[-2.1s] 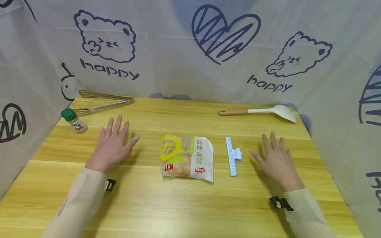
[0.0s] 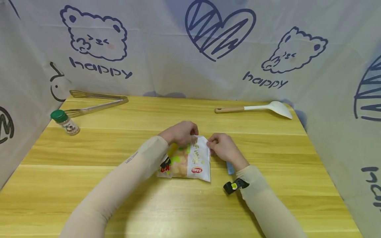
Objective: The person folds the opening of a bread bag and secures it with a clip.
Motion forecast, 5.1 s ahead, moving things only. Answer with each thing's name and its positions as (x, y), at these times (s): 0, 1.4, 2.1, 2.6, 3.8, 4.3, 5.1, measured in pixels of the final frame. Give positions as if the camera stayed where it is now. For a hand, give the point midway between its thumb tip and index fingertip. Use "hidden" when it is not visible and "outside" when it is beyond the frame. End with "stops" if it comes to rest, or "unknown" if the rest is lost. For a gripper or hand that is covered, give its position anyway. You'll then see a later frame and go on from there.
white and yellow bread bag: (185, 159) (193, 155) stops

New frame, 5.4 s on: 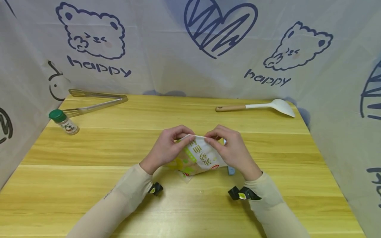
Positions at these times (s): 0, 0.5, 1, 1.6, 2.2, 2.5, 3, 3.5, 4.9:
light blue bag clip: (230, 155) (230, 155) (230, 155) (230, 155) (230, 155) (230, 155) (231, 156) (238, 147) (231, 142)
right hand: (203, 138) (204, 136) (204, 138) (227, 131) (232, 144) (231, 147) (231, 148) (236, 137) (233, 136)

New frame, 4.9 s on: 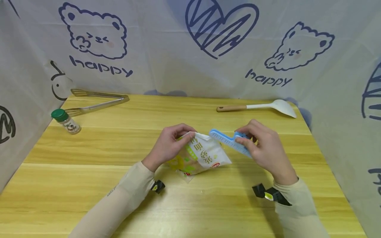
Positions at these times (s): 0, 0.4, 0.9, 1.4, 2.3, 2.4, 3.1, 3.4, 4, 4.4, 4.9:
light blue bag clip: (232, 141) (230, 143) (229, 143) (228, 142) (223, 142) (223, 142) (220, 141) (219, 140) (216, 139) (211, 138) (211, 136)
left hand: (194, 134) (194, 134) (195, 134) (195, 135) (194, 133) (194, 133) (191, 134) (190, 134) stops
right hand: (233, 136) (232, 137) (231, 137) (229, 137) (224, 137) (224, 136) (222, 136) (221, 135) (218, 133) (214, 132) (213, 130)

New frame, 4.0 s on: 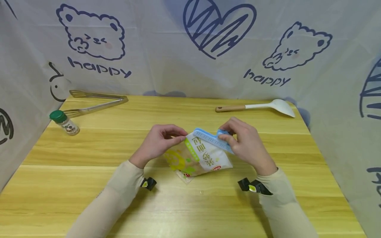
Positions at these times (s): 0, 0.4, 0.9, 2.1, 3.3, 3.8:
white and yellow bread bag: (196, 156) (196, 157) (196, 156) (198, 157) (194, 160) (189, 160)
light blue bag clip: (214, 139) (210, 139) (209, 137) (203, 132) (211, 136) (206, 140)
left hand: (185, 136) (184, 136) (187, 136) (190, 136) (170, 139) (167, 136)
right hand: (217, 134) (213, 132) (211, 131) (206, 127) (212, 128) (207, 132)

